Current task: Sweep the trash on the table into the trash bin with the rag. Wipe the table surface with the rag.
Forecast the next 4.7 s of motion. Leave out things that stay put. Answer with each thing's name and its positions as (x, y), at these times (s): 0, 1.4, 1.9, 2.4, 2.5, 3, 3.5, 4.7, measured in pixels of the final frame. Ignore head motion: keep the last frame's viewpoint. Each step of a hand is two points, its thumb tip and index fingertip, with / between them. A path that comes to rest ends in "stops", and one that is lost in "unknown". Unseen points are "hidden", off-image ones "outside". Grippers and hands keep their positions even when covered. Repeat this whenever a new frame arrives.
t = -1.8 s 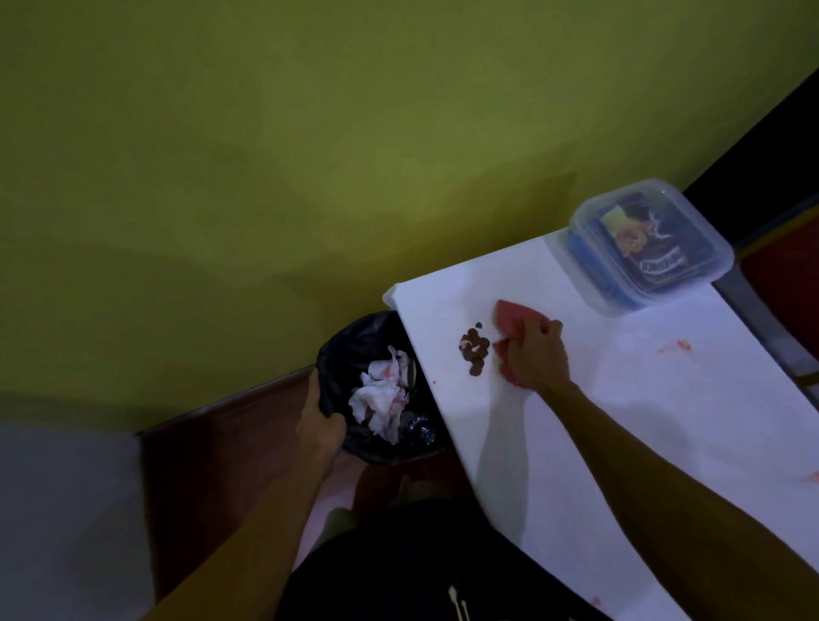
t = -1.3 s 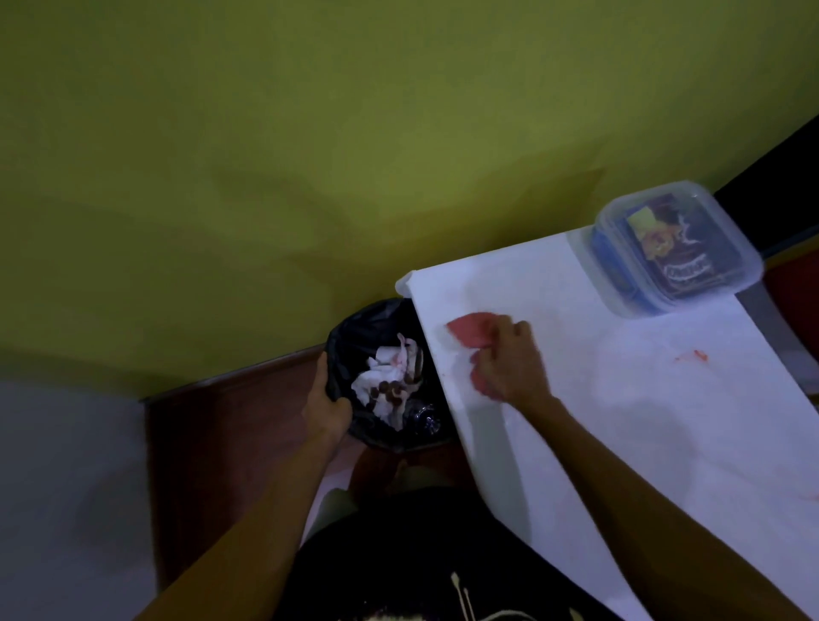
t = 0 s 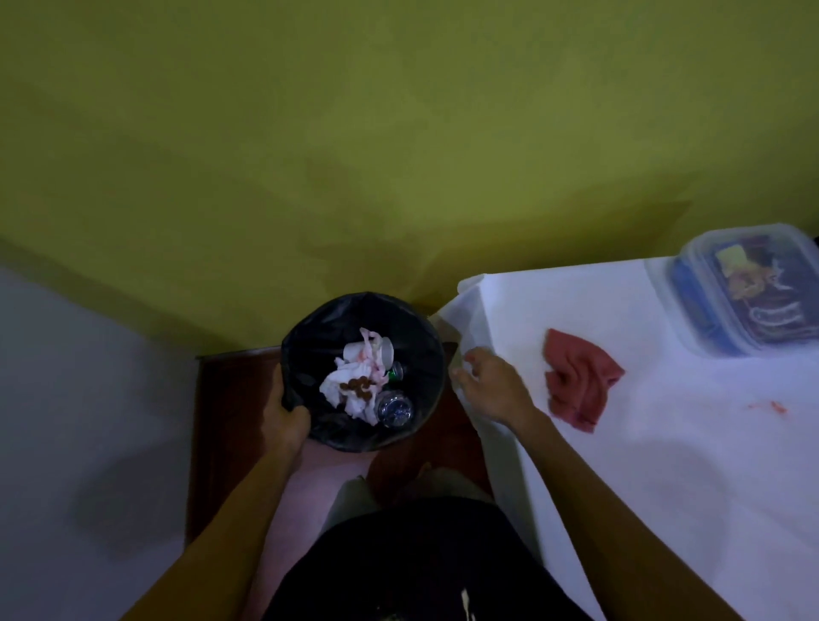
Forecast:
red rag: (580, 378) (580, 378) (580, 378) (580, 378) (580, 378) (580, 378) (582, 363) (640, 465)
trash bin with black liner: (363, 371) (372, 382) (378, 375) (384, 366) stops
left hand: (307, 402)/(286, 366) (335, 401)/(332, 396) (342, 398)/(334, 390) (376, 375)/(381, 375) (391, 374)/(399, 374) (528, 384)/(549, 381) (544, 368)/(549, 337) (562, 379)/(574, 355)
right hand: (457, 365)/(466, 355) (412, 398)/(420, 386) (413, 399)/(429, 389) (405, 389)/(419, 388) (415, 379)/(429, 381) (631, 413)/(634, 405) (573, 356)/(583, 346) (635, 480)/(661, 467)

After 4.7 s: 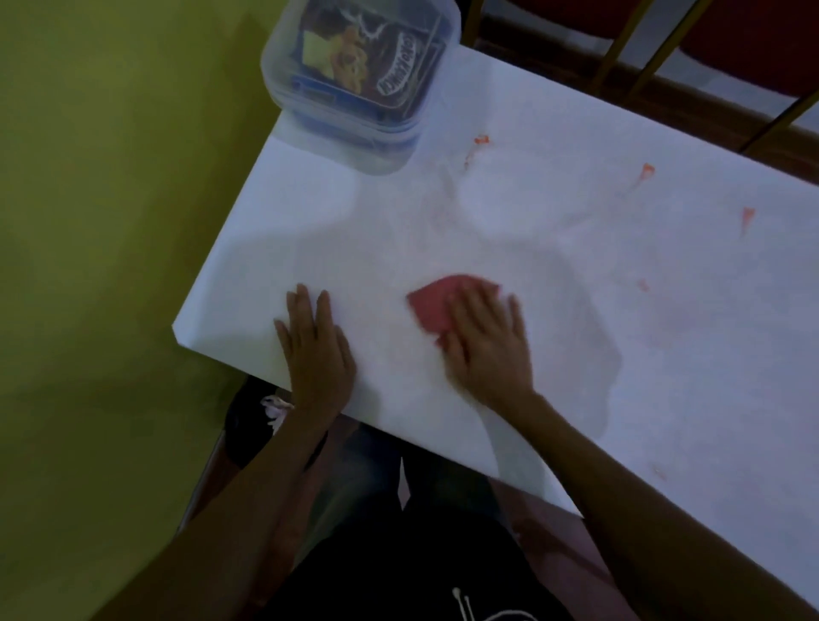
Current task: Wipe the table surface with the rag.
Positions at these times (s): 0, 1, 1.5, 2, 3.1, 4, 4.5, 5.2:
red rag: (450, 307) (502, 204) (508, 94) (528, 68) (600, 161) (671, 124) (520, 132) (672, 269)
left hand: (332, 329)/(318, 295) (418, 209)/(411, 179) (422, 207)/(414, 175) (421, 205)/(411, 175) (444, 207)/(425, 178) (526, 233)/(512, 196) (524, 232)/(508, 197) (490, 264)/(492, 231)
right hand: (453, 332)/(460, 296) (491, 218)/(502, 184) (500, 106)/(508, 78) (513, 81)/(529, 50) (589, 170)/(601, 143) (660, 128)/(669, 106) (526, 166)/(509, 115) (660, 292)/(678, 264)

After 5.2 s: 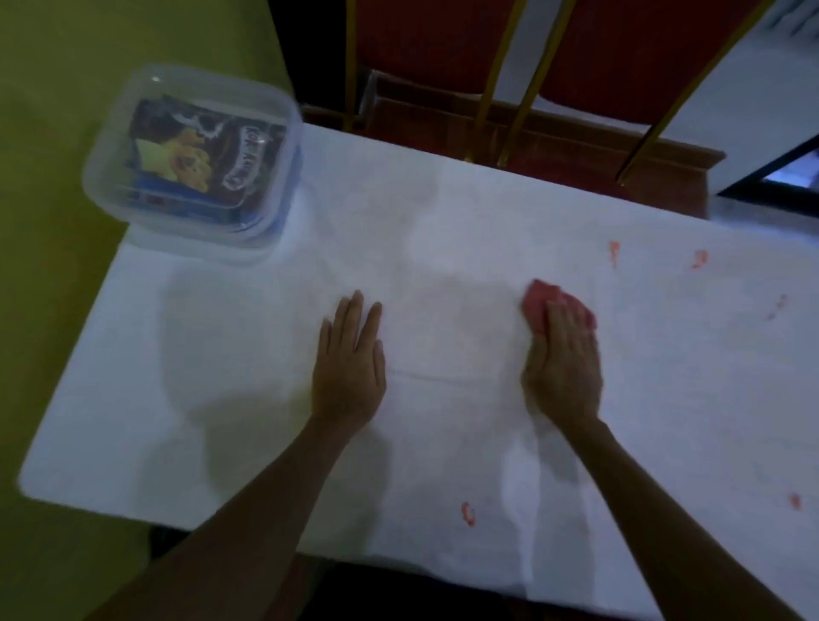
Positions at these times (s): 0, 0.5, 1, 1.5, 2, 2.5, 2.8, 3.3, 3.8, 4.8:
red rag: (554, 312) (341, 292) (381, 443) (458, 504) (456, 519) (619, 521) (610, 464) (593, 487) (619, 333) (647, 235)
left hand: (372, 343)/(369, 308) (252, 468)/(238, 428) (246, 475)/(230, 435) (323, 477)/(291, 444) (365, 486)/(343, 445) (447, 482)/(421, 445) (543, 473)/(514, 440) (543, 474)/(519, 443) (535, 453)/(519, 421) (558, 324)/(542, 294)
right hand: (544, 340)/(556, 309) (353, 323)/(341, 287) (404, 486)/(381, 442) (446, 577)/(456, 504) (443, 568)/(448, 503) (585, 563)/(607, 496) (593, 509)/(604, 439) (582, 531)/(571, 473) (591, 370)/(606, 319) (618, 262)/(640, 214)

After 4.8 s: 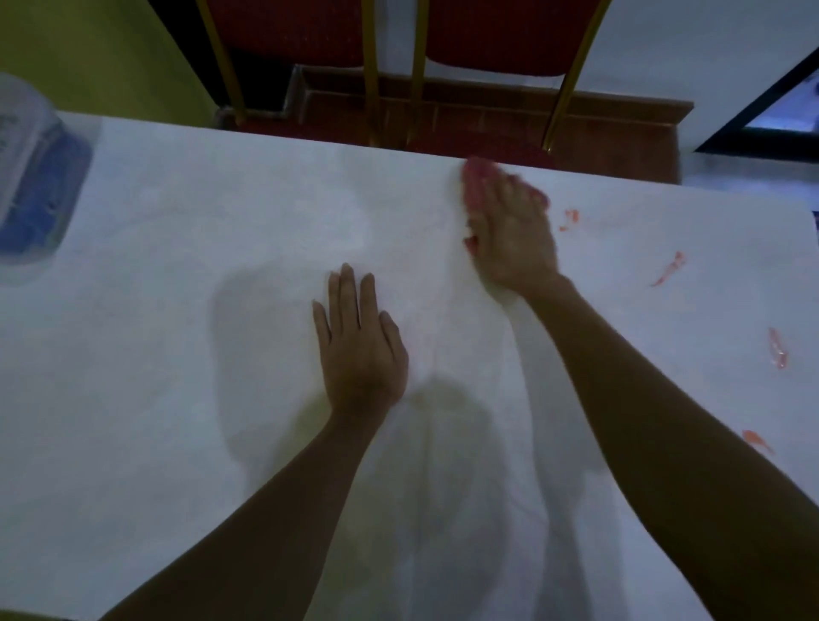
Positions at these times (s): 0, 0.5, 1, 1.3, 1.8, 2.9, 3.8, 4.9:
red rag: (495, 196) (523, 194) (593, 241) (675, 248) (774, 236) (771, 453) (714, 457) (664, 586)
left hand: (378, 314)/(362, 279) (375, 315)/(361, 279) (532, 355)/(515, 302) (632, 383)/(601, 339) (635, 374)/(610, 334) (637, 374)/(612, 332) (636, 377)/(609, 333) (564, 538)/(548, 481)
right hand: (469, 233)/(484, 171) (506, 227)/(510, 187) (578, 277)/(577, 239) (643, 270)/(668, 225) (746, 253)/(762, 215) (762, 498)/(778, 452) (693, 483)/(701, 432) outside/(656, 565)

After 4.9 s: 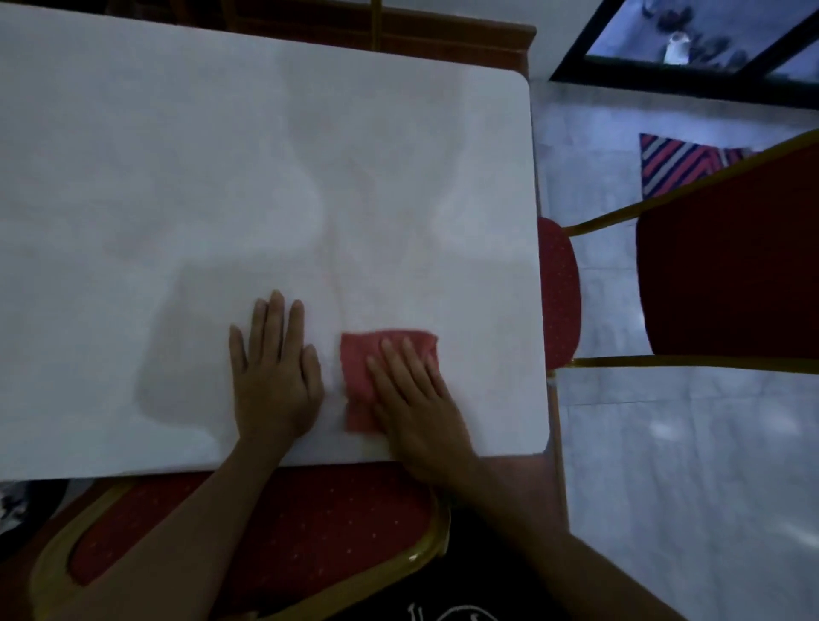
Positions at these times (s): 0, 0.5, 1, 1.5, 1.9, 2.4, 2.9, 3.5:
red rag: (383, 371) (354, 323) (311, 257) (338, 320) (135, 371) (58, 338) (111, 170) (116, 331)
left hand: (304, 349)/(288, 306) (298, 350)/(288, 307) (99, 364)/(84, 326) (32, 343)/(11, 311) (30, 344)/(9, 310) outside outside outside
right hand: (378, 402)/(378, 358) (336, 347)/(342, 304) (285, 269)/(307, 235) (342, 344)/(330, 308) (147, 405)/(109, 357) (47, 374)/(39, 318) (76, 193)/(107, 158) (115, 367)/(106, 323)

